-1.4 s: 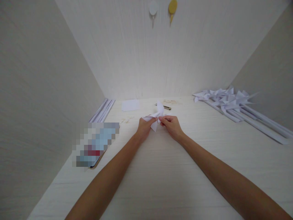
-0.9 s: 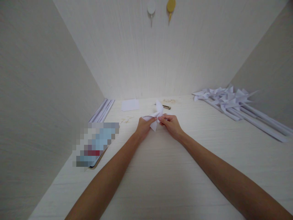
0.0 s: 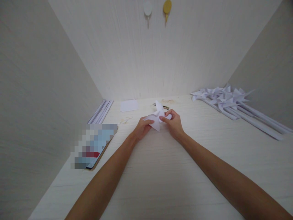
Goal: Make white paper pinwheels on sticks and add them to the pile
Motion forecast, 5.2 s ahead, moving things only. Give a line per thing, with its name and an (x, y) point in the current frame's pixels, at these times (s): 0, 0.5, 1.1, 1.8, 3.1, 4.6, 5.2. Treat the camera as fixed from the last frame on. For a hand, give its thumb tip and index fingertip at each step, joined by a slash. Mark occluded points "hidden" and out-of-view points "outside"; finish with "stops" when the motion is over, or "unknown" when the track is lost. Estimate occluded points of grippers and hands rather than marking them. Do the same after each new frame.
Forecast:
white paper pinwheel: (157, 116) (156, 125) (156, 121) (151, 116) (156, 115) (159, 126) (151, 138)
left hand: (155, 121)/(156, 118) (155, 122)/(154, 124) (156, 121)/(154, 121) (151, 115)/(150, 115) (157, 117)/(154, 121) (158, 130)/(159, 128) (147, 135)/(153, 136)
right hand: (160, 117)/(166, 117) (158, 124)/(163, 115) (159, 119)/(165, 110) (154, 125)/(154, 122) (158, 116)/(159, 122) (164, 112)/(165, 114) (130, 118)/(130, 116)

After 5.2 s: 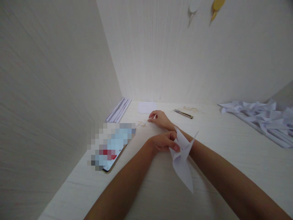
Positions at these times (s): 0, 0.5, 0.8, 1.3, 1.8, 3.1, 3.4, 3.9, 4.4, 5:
white paper pinwheel: (182, 154) (178, 132) (168, 116) (172, 119) (177, 122) (179, 123) stops
small wooden toothpick: hidden hidden (185, 118) (179, 124) (179, 125) hidden hidden hidden hidden hidden
left hand: (180, 151)/(182, 151) (177, 129)/(175, 129) (168, 119)/(163, 124) (171, 121)/(166, 128) (176, 124)/(172, 130) (177, 127)/(172, 132) (177, 126)/(172, 131) (177, 126)/(176, 131) stops
right hand: (149, 121)/(149, 120) (165, 121)/(166, 122) (187, 119)/(185, 120) (181, 125)/(179, 129) (181, 125)/(181, 131) (182, 126)/(183, 131) stops

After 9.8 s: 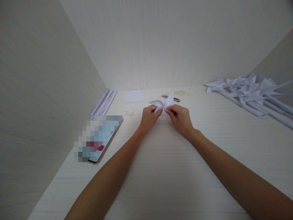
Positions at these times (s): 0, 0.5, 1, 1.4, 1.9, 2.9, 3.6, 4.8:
left hand: (162, 109)/(158, 115) (161, 109)/(162, 113) (160, 107)/(160, 112) (160, 107)/(161, 111) (159, 107)/(160, 112) (159, 107)/(162, 110) (158, 107)/(161, 111) (159, 107)/(159, 112)

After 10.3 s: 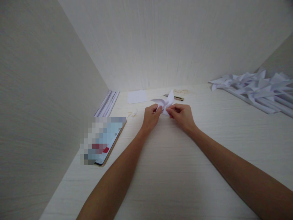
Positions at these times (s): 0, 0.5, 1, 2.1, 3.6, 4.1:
left hand: (161, 106)/(158, 114) (163, 108)/(159, 114) (163, 107)/(160, 114) (163, 107)/(160, 114) (165, 107)/(165, 114) (164, 105)/(165, 112)

